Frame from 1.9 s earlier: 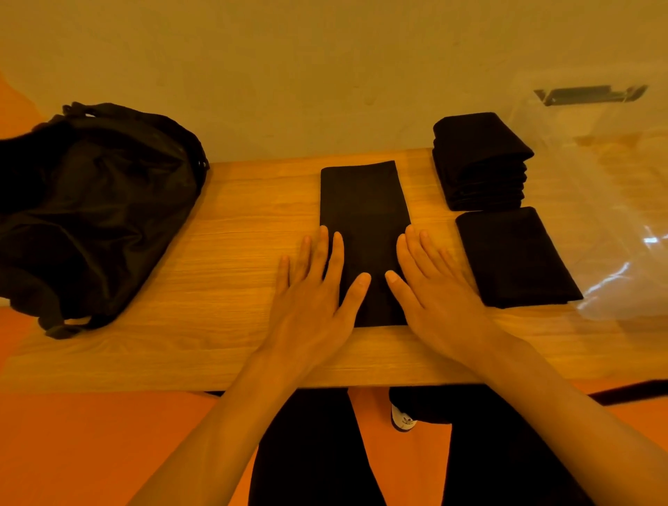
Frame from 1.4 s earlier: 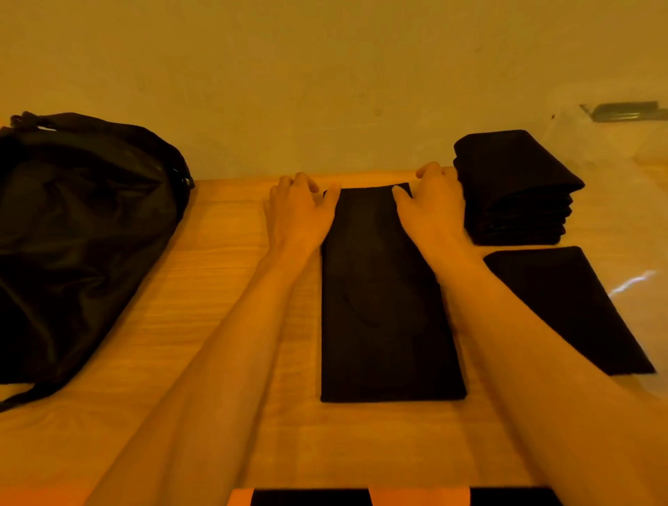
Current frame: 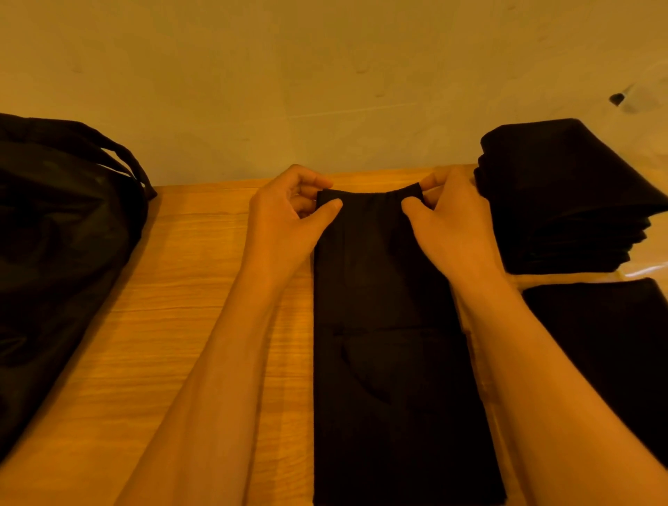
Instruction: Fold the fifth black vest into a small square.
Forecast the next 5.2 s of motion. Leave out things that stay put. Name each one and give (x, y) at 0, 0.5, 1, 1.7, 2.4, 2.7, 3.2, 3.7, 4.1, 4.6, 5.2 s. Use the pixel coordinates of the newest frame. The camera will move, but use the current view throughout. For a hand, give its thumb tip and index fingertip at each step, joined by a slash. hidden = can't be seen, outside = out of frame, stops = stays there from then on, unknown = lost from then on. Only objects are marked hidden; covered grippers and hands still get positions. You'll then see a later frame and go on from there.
black vest: (392, 332) (391, 331) (393, 352) (397, 373) (394, 375) (394, 375) (392, 378) (393, 382) (390, 359) (388, 359) (392, 384)
left hand: (340, 200)/(331, 184) (335, 200)/(321, 179) (336, 236)/(327, 191) (317, 317)/(350, 283) (311, 319)/(327, 277) (337, 424)/(323, 438) (325, 453)/(318, 471) (335, 443)/(318, 447) (342, 351)/(319, 346) (315, 339)/(308, 355) (332, 458)/(308, 426)
right hand: (408, 191)/(421, 183) (409, 191)/(410, 175) (420, 231)/(421, 218) (452, 318)/(429, 307) (476, 334)/(458, 294) (451, 433)/(472, 453) (472, 446)/(484, 476) (476, 458)/(486, 461) (457, 345)/(462, 342) (443, 332)/(452, 330) (470, 455)/(487, 471)

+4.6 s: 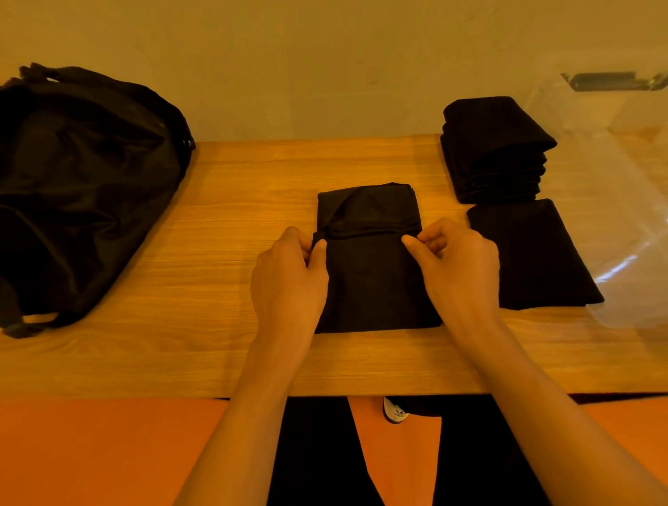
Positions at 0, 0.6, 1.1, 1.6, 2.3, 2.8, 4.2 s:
black vest: (371, 259) (372, 260) (376, 266) (378, 267) (377, 274) stops
left hand: (319, 234)/(314, 247) (330, 300)/(314, 280) (330, 303)/(318, 287) (327, 303)/(315, 293) (336, 253)/(323, 256) (323, 250)/(314, 256) (322, 242)/(336, 231)
right hand: (408, 230)/(416, 234) (420, 296)/(430, 304) (423, 318)/(436, 322) (429, 317)/(435, 334) (418, 261)/(426, 275) (405, 261)/(412, 246) (417, 243)/(413, 241)

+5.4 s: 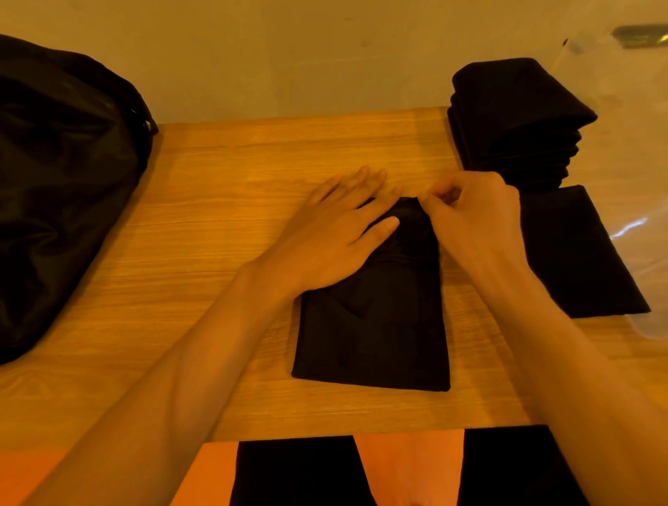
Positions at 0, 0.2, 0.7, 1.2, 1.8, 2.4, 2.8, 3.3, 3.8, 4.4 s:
black vest: (374, 290) (373, 290) (371, 289) (371, 294) (371, 294) (373, 298) (380, 354) (376, 307) (369, 296) (368, 295)
left hand: (393, 217)/(401, 177) (392, 215)/(407, 190) (372, 191)/(371, 164) (314, 227)/(295, 161) (344, 360)/(345, 273) (304, 376)/(309, 355) (313, 437)/(321, 421) (302, 255)/(313, 245) (316, 248)/(319, 253) (322, 252)/(318, 250)
right hand: (426, 186)/(425, 196) (430, 194)/(416, 188) (381, 201)/(383, 173) (408, 242)/(425, 193) (402, 349)/(403, 271) (439, 408)/(425, 366) (471, 447)/(458, 417) (446, 253)/(430, 237) (402, 253)/(401, 230) (404, 249)/(399, 246)

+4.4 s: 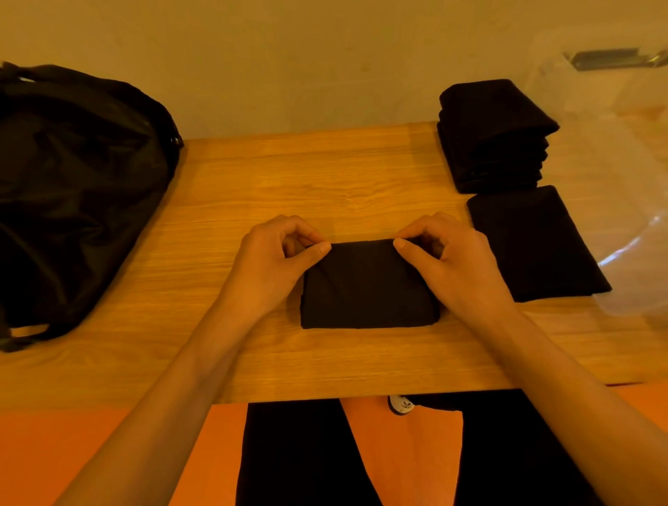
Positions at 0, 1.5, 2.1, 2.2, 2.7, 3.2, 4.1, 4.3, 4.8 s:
black vest: (367, 284) (363, 292) (363, 297) (363, 299) (359, 303) (361, 299) (356, 296) (378, 296) (376, 293)
left hand: (326, 244)/(323, 243) (339, 269)/(307, 218) (317, 302)/(307, 308) (316, 305)/(302, 308) (316, 299)/(306, 294) (310, 285)/(313, 298) (315, 281)/(316, 250) (372, 281)/(357, 229) (353, 260)/(332, 209)
right hand: (397, 241)/(393, 238) (389, 265)/(401, 220) (298, 245)/(311, 246) (303, 247)/(310, 248) (304, 242)/(307, 242) (304, 243)/(310, 241) (359, 257)/(356, 223) (383, 261)/(382, 223) (418, 251)/(428, 196)

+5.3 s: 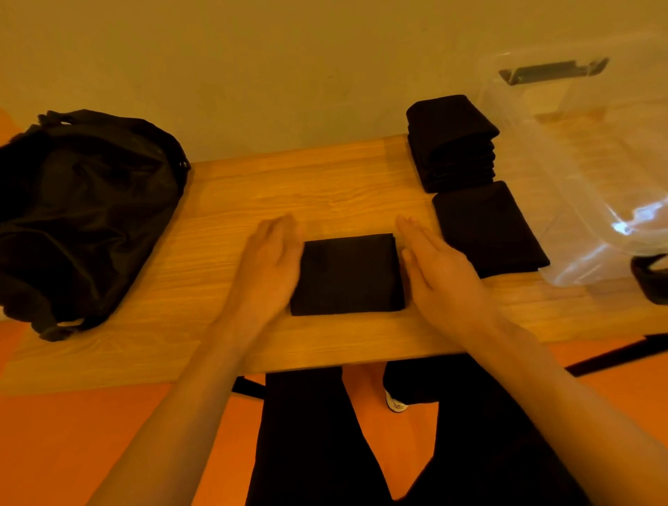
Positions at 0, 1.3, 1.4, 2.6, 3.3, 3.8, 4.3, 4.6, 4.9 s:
black vest: (349, 274) (347, 294) (347, 296) (486, 215) (544, 193) (544, 190) (525, 196) (533, 197) (515, 203)
left hand: (303, 224)/(297, 210) (323, 274)/(330, 266) (325, 275)/(330, 271) (449, 175)/(456, 170) (510, 154)/(520, 152) (512, 161)/(518, 161) (507, 172)/(506, 165) (466, 155)/(451, 161) (464, 198)/(457, 206)
right hand: (404, 251)/(398, 214) (360, 273)/(359, 263) (363, 273)/(364, 271) (497, 229)/(528, 194) (479, 300)/(500, 251) (486, 243)/(516, 198) (463, 247)/(489, 209) (460, 248)/(484, 219) (462, 255)/(485, 220)

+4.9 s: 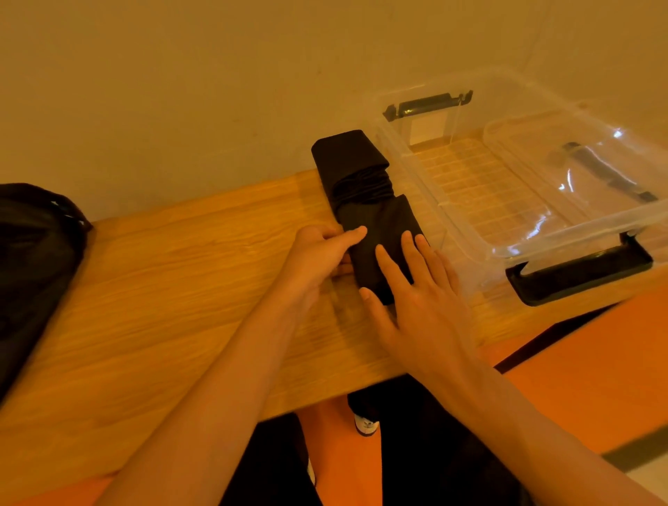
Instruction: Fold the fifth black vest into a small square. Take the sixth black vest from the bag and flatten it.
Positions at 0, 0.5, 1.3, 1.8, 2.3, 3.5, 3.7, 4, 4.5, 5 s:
black vest: (382, 242) (390, 237) (392, 242) (375, 258) (356, 262) (355, 282) (355, 282) (355, 282) hidden hidden
left hand: (366, 229)/(363, 235) (381, 229)/(367, 200) (380, 220)/(371, 209) (373, 242)/(372, 211) (383, 276)/(356, 218) (349, 327)/(336, 267) (267, 341)/(256, 283) (131, 381)/(124, 323) (118, 371)/(91, 328) (92, 365)/(71, 356)
right hand: (368, 285)/(387, 247) (381, 278)/(395, 235) (378, 264)/(387, 227) (377, 227)/(382, 200) (357, 232)/(360, 203) (342, 264)/(360, 213) (263, 306)/(280, 240) (128, 321)/(140, 263) outside outside

